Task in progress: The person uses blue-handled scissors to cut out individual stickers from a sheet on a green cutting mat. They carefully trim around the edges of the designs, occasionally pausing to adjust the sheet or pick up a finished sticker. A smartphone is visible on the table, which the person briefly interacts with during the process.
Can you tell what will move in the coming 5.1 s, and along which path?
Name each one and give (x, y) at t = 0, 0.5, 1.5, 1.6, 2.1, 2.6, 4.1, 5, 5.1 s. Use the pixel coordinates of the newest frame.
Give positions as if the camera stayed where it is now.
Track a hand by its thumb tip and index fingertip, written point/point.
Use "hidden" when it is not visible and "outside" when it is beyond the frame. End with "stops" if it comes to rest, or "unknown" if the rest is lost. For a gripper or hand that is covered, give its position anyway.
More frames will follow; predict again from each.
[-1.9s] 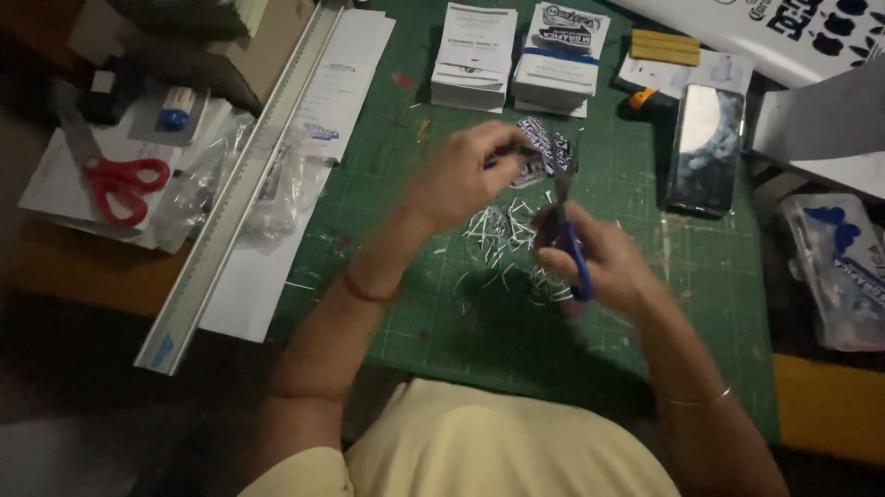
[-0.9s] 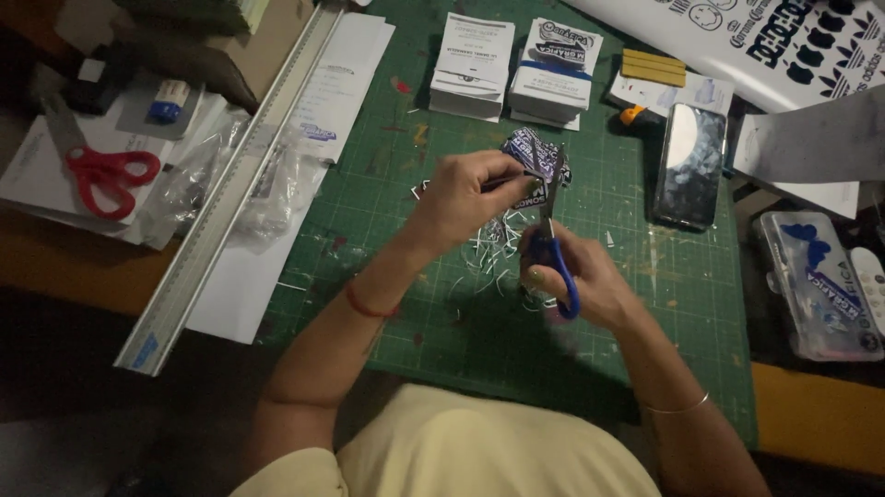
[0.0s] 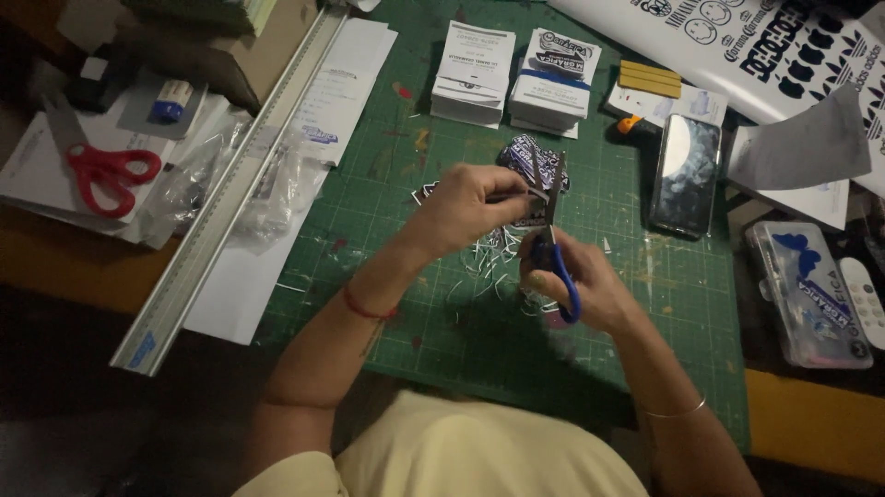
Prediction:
blue-handled scissors: (549, 235) (559, 231) (557, 230) (560, 229) (554, 233) (553, 236) (607, 211) (543, 237) (543, 237)
purple M Gráfica sticker: (530, 206) (534, 205) (523, 180) (528, 179) (524, 189) (522, 194) (587, 198) (564, 182) (564, 180)
left hand: (530, 213)/(532, 212) (544, 213)/(545, 210) (541, 195)/(538, 213) (542, 202)/(536, 225) (534, 209)/(518, 226) (531, 211)/(516, 230) (552, 214)/(560, 215) (534, 190)/(529, 197) (536, 190)/(531, 197)
right hand: (521, 280)/(518, 264) (527, 277)/(525, 261) (523, 279)/(524, 251) (527, 279)/(525, 253) (529, 287)/(533, 277) (532, 289)/(529, 275) (569, 239)/(572, 235) (511, 290)/(508, 258) (512, 288)/(508, 258)

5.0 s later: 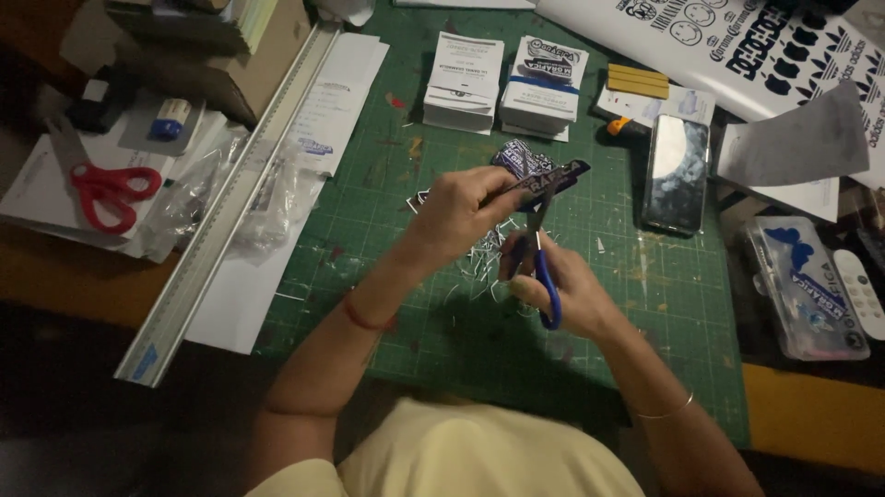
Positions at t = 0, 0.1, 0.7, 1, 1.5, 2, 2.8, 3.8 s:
blue-handled scissors: (534, 239) (534, 239) (535, 238) (531, 241) (532, 240) (550, 239) (560, 233) (576, 229)
purple M Gráfica sticker: (550, 184) (550, 182) (548, 181) (549, 191) (552, 190) (557, 186) (560, 183) (572, 194)
left hand: (522, 193)/(518, 200) (524, 193)/(519, 199) (522, 193)/(518, 202) (519, 198)/(515, 205) (522, 188)/(514, 206) (539, 206)/(526, 230) (550, 207)/(538, 248) (559, 220)/(545, 256)
right hand: (504, 292)/(501, 261) (505, 290)/(501, 260) (507, 282)/(504, 268) (511, 296)/(510, 276) (511, 295)/(508, 273) (519, 290)/(519, 274) (527, 279)/(526, 271) (534, 267)/(531, 249)

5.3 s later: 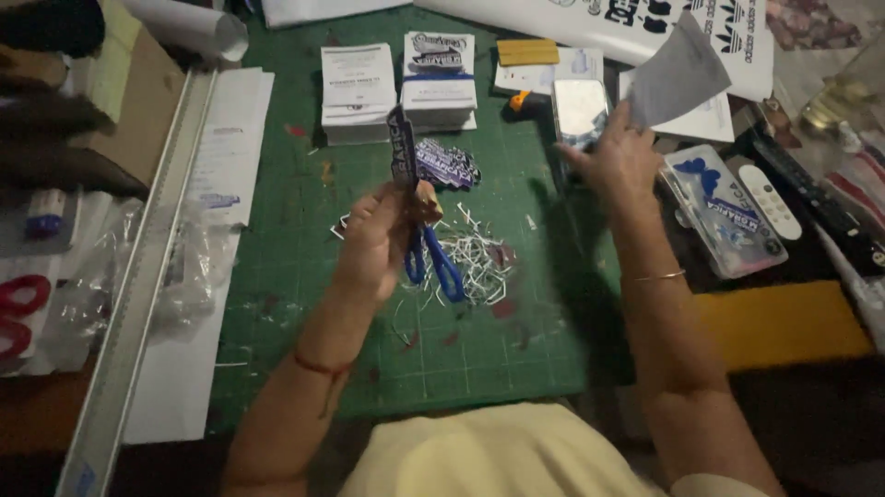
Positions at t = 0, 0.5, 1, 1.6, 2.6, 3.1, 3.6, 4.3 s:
purple M Gráfica sticker: (402, 152) (407, 152) (409, 154) (407, 155) (408, 155) (409, 156) (408, 157) (375, 145)
smartphone: (584, 127) (582, 127) (584, 100) (566, 129) stops
left hand: (401, 188)/(420, 201) (408, 188)/(427, 192) (410, 191)/(430, 198) (405, 189)/(427, 194) (407, 190)/(427, 198) (408, 190)/(429, 199) (406, 186)/(428, 196) (374, 187)/(398, 205)
right hand: (553, 150)/(628, 103) (552, 139)/(623, 89) (551, 125)/(628, 76) (537, 141)/(598, 93) (559, 129)/(588, 112) (563, 148)/(583, 123) (589, 166)/(589, 113) (441, 241)/(419, 203)

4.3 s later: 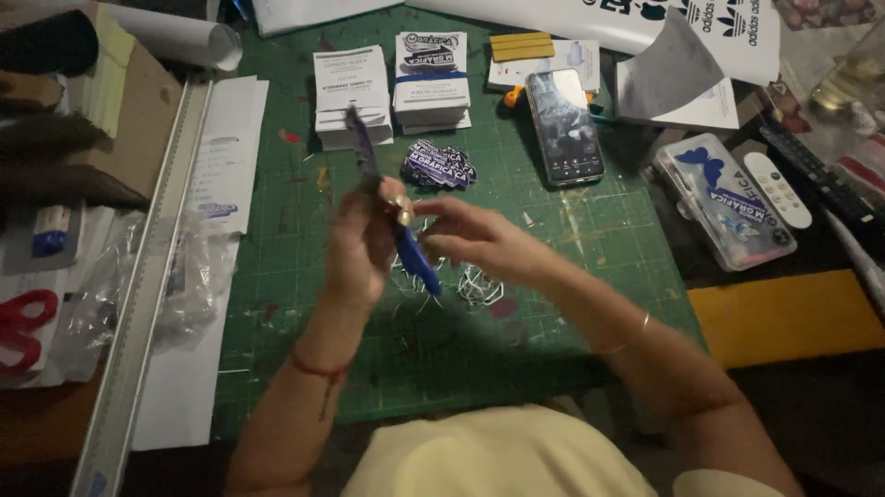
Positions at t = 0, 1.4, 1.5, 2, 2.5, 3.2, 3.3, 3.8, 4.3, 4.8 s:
blue-handled scissors: (396, 221) (499, 184) (499, 186) (538, 161) (451, 229) (449, 221) (447, 222) (502, 174) (487, 181) (453, 220)
purple M Gráfica sticker: (364, 149) (438, 230) (438, 228) (439, 196) (380, 191) (388, 195) (378, 193) (440, 214) (462, 243) (416, 205)
left hand: (365, 192)/(389, 209) (424, 254)/(431, 234) (424, 252)/(430, 227) (441, 218)/(432, 195) (395, 203)/(406, 244) (405, 223)/(417, 234) (404, 206)/(414, 215) (459, 253)/(458, 239) (455, 250)/(458, 243) (408, 206)/(416, 209)
right hand: (435, 244)/(412, 206) (461, 212)/(477, 178) (457, 215)/(467, 184) (473, 193)/(497, 165) (426, 276)/(423, 241) (428, 263)/(429, 230) (430, 264)/(426, 232) (471, 205)/(476, 202) (470, 220)/(472, 202) (429, 268)/(432, 249)

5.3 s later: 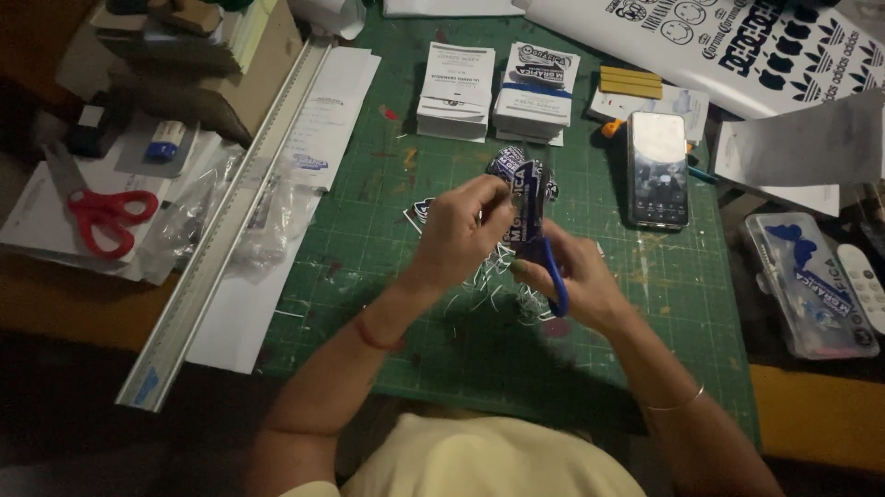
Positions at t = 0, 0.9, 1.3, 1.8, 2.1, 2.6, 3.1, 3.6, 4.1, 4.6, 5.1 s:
blue-handled scissors: (541, 232) (537, 232) (543, 229) (548, 224) (545, 224) (548, 225) (543, 227) (537, 229) (535, 231) (547, 226) (563, 224)
purple M Gráfica sticker: (526, 207) (522, 206) (527, 212) (531, 210) (526, 203) (526, 204) (516, 202) (507, 202) (505, 205) (522, 212) (546, 220)
left hand: (511, 208)/(515, 211) (510, 207)/(517, 213) (519, 210)/(527, 215) (516, 212)/(529, 206) (507, 202)/(523, 167) (515, 201)/(535, 176) (505, 193)/(529, 174) (498, 194)/(516, 174) (496, 200)/(516, 190) (516, 206)/(529, 174) (535, 223)/(549, 179)
right hand: (504, 272)/(512, 261) (505, 267)/(512, 263) (506, 264)/(514, 257) (515, 258)/(519, 253) (513, 257)/(520, 251) (513, 260)/(515, 247) (516, 265)/(515, 252) (517, 274)/(516, 260) (517, 280)/(520, 262) (513, 268)/(514, 252) (522, 271)/(526, 256)

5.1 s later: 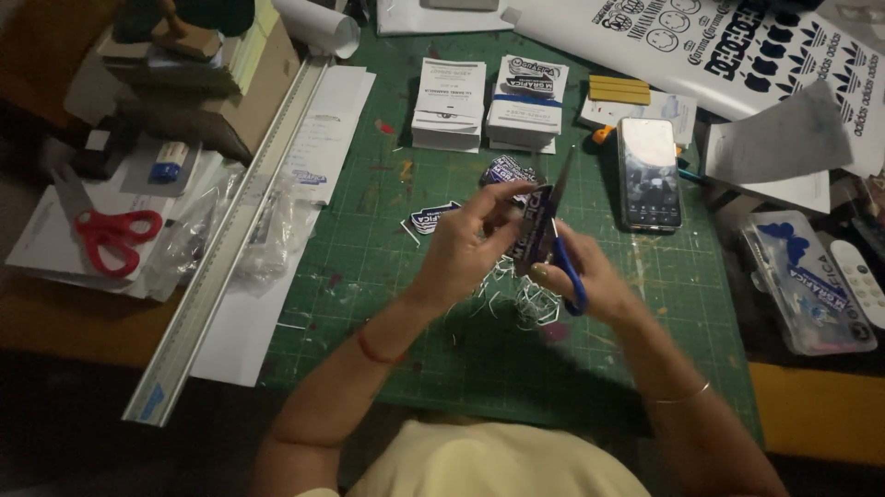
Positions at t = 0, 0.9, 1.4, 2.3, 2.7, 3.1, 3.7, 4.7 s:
blue-handled scissors: (552, 229) (552, 224) (558, 218) (575, 214) (520, 240) stops
purple M Gráfica sticker: (535, 225) (535, 223) (523, 216) (505, 220) (485, 196) (484, 196) (485, 207) (478, 199)
left hand: (525, 229)/(535, 186) (527, 229)/(531, 185) (511, 220)/(526, 186) (535, 232)/(533, 239) (514, 213)/(505, 236) (517, 212)/(505, 233) (515, 208)/(510, 230) (505, 209)/(501, 222)
right hand: (514, 275)/(518, 261) (518, 265)/(514, 257) (535, 252)/(531, 252) (542, 237)/(542, 238) (491, 291)/(496, 273) (496, 293)/(496, 271) (496, 288)/(505, 278) (506, 281)/(507, 273)

